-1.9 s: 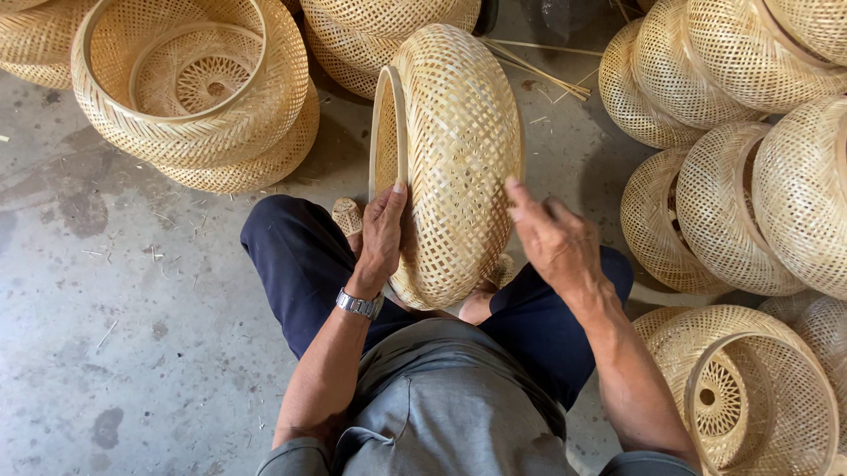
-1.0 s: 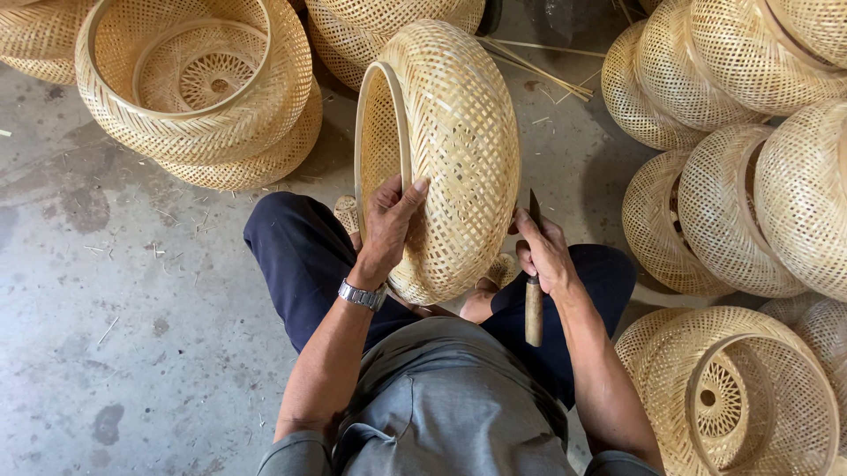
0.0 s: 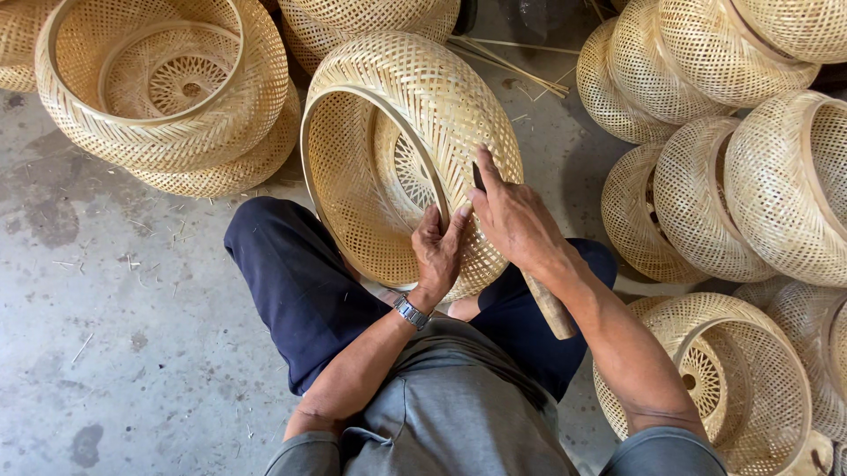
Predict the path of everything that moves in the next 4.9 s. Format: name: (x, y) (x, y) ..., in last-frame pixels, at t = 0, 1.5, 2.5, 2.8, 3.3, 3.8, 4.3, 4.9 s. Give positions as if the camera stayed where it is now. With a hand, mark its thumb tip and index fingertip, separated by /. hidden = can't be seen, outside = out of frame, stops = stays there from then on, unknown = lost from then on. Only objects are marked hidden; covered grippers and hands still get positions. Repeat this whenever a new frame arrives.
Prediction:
round woven bamboo basket: (412, 165) (421, 165) (427, 169) (435, 176) (453, 179) (446, 175) (446, 179) (443, 183)
knife with wooden handle: (527, 262) (521, 209) (537, 173) (500, 215) (508, 219) (503, 216) (502, 219) (495, 216)
left hand: (462, 211)/(462, 203) (466, 219)/(464, 213) (474, 224)/(471, 225) (483, 232)/(478, 210) (431, 190)/(465, 197) (405, 134)/(424, 124) (429, 169)/(435, 187) (456, 246)/(459, 220)
right hand: (469, 194)/(485, 138) (483, 201)/(461, 149) (484, 156)/(511, 117) (442, 186)/(461, 166) (472, 184)/(472, 176) (471, 187)/(471, 175) (468, 187)/(467, 177) (464, 186)/(461, 166)

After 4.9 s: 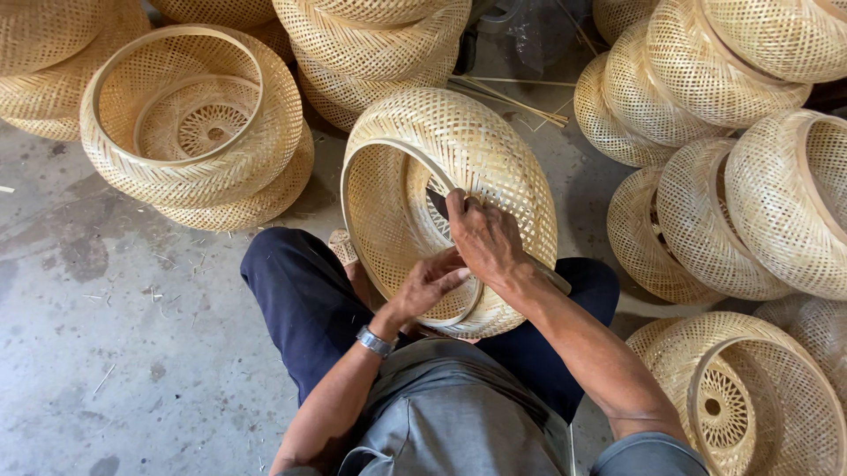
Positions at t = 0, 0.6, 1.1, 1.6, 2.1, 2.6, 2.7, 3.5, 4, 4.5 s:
round woven bamboo basket: (449, 212) (449, 214) (447, 211) (451, 212) (452, 212) (443, 213) (438, 213) (421, 218) (453, 219) (464, 220)
knife with wooden handle: (499, 242) (536, 225) (553, 233) (562, 227) (571, 221) (580, 216) (585, 246) (527, 256) (545, 283) (558, 302)
left hand: (463, 271)/(466, 247) (462, 253)/(473, 259) (495, 273)/(498, 262) (498, 275)/(501, 262) (493, 273)/(495, 261) (447, 244)/(465, 259) (435, 232)/(452, 244) (386, 202)/(402, 206) (413, 222)/(416, 202) (429, 243)/(423, 213)
right hand: (468, 214)/(465, 196) (497, 190)/(507, 158) (503, 224)/(502, 166) (509, 222)/(496, 176) (517, 215)/(504, 172) (537, 169)/(541, 172) (546, 173)/(548, 202) (503, 208)/(495, 221) (522, 236)/(519, 238) (531, 260)/(537, 252)

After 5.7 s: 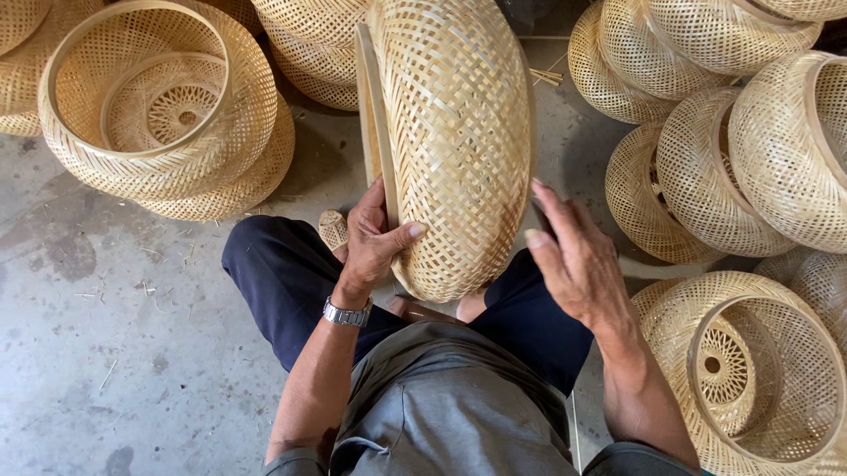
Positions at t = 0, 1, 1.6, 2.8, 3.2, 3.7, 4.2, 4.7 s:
round woven bamboo basket: (447, 143) (421, 148) (399, 150) (384, 155) (396, 166) (399, 165) (395, 165) (389, 167)
knife with wooden handle: (562, 251) hidden (518, 263) (563, 257) (542, 234) (561, 252) (567, 253) (544, 245)
left hand: (424, 228)/(408, 166) (418, 228)/(398, 170) (393, 196)/(390, 161) (412, 197)/(399, 165) (408, 198)/(405, 168) (391, 191)/(400, 170) (391, 188)/(396, 169) (373, 182)/(396, 164)
right hand: (540, 234)/(540, 188) (490, 203)/(484, 168) (473, 245)/(472, 192) (466, 233)/(449, 182) (474, 210)/(460, 172) (475, 238)/(449, 191) (448, 311)/(439, 192) (461, 239)/(437, 193)

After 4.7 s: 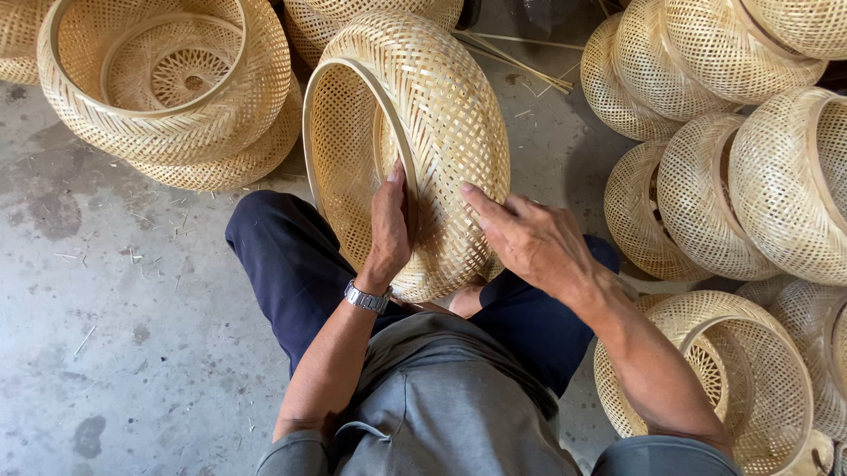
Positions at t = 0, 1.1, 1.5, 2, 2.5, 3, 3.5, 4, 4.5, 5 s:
knife with wooden handle: (562, 249) (555, 248) (559, 215) (563, 174) (514, 245) (543, 240) (586, 256) (595, 256) (571, 256) (581, 225)
left hand: (391, 170)/(414, 154) (387, 173)/(410, 154) (377, 170)/(410, 148) (390, 160)/(413, 150) (373, 156)/(382, 138) (403, 183)/(402, 153) (422, 195)/(413, 151) (431, 197)/(424, 157) (423, 191)/(419, 153) (401, 183)/(402, 151)
right hand: (478, 235)/(460, 187) (453, 268)/(432, 212) (492, 207)/(470, 179) (524, 152)/(532, 115) (502, 187)/(488, 203) (518, 199)/(515, 193) (487, 246)/(496, 180) (487, 240)/(496, 170) (485, 230)/(462, 195) (559, 149)/(558, 144)

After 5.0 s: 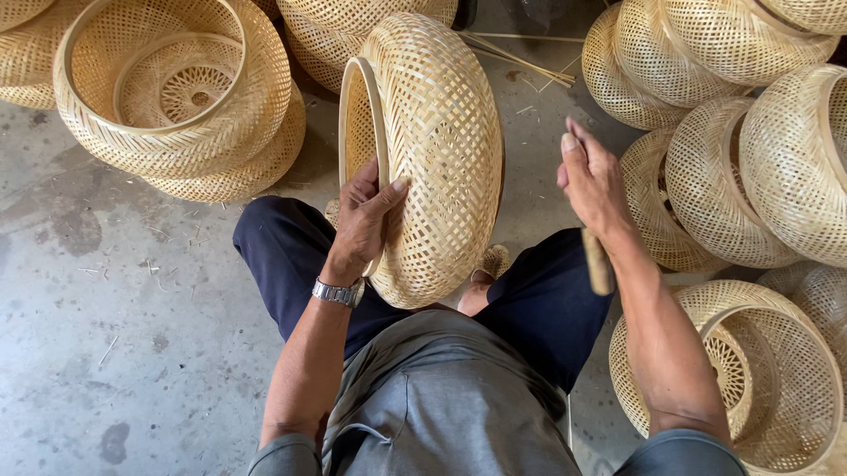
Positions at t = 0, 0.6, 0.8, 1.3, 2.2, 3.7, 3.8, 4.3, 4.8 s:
round woven bamboo basket: (422, 160) (426, 157) (425, 157) (421, 149) (425, 153) (421, 158) (422, 159) (436, 162) (449, 145)
knife with wooden handle: (589, 218) (557, 246) (561, 207) (532, 257) (538, 253) (503, 246) (502, 247) (509, 250) (546, 249)
left hand: (405, 183)/(405, 153) (409, 183)/(409, 156) (398, 175)/(399, 146) (387, 138)/(391, 114) (390, 132)/(399, 116) (371, 126)/(381, 112) (371, 127)/(383, 113) (371, 155)/(388, 150) (385, 152)/(399, 139)
right hand: (562, 143)/(562, 139) (473, 240)/(459, 191) (510, 185)/(507, 150) (464, 262)/(451, 214) (457, 283)/(429, 234) (486, 199)/(474, 206) (482, 204)/(473, 205) (487, 210)/(482, 210) (511, 222)/(521, 186)

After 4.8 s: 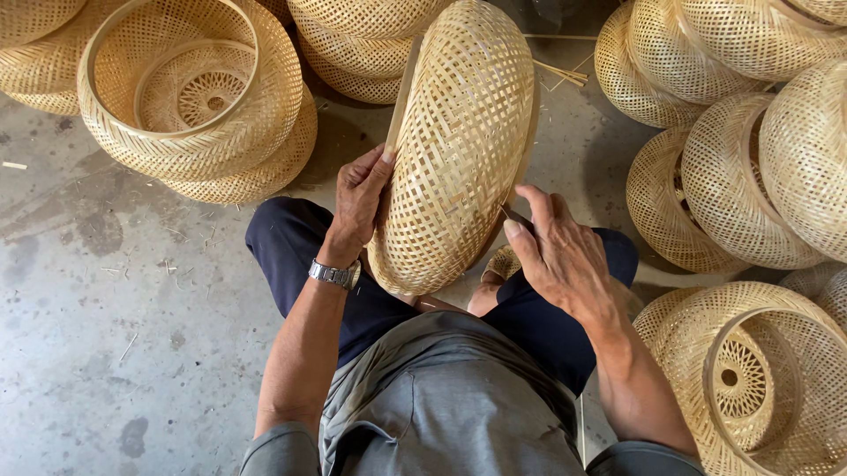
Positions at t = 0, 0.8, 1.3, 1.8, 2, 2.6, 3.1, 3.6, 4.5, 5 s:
round woven bamboo basket: (453, 145) (448, 153) (449, 156) (437, 155) (434, 147) (440, 140) (439, 151) (440, 153) (440, 151) (437, 147)
knife with wooden handle: (549, 249) (578, 253) (578, 254) (584, 201) (568, 217) (547, 249) (544, 247) (560, 250) (572, 257) (572, 265)
left hand: (388, 154)/(403, 141) (406, 170)/(415, 160) (407, 171)/(417, 160) (380, 167)/(392, 153) (364, 166)/(376, 147) (371, 167)/(377, 143) (371, 163)/(384, 145) (376, 166)/(389, 148) (388, 169)/(397, 151) (391, 167)/(396, 149)
right hand: (513, 222)/(524, 186) (487, 235)/(479, 177) (488, 235)/(473, 189) (559, 166)/(564, 134) (540, 197)/(554, 158) (463, 231)/(445, 185) (482, 220)/(475, 174) (478, 232)/(457, 184) (479, 230)/(478, 158) (479, 233)/(486, 161)

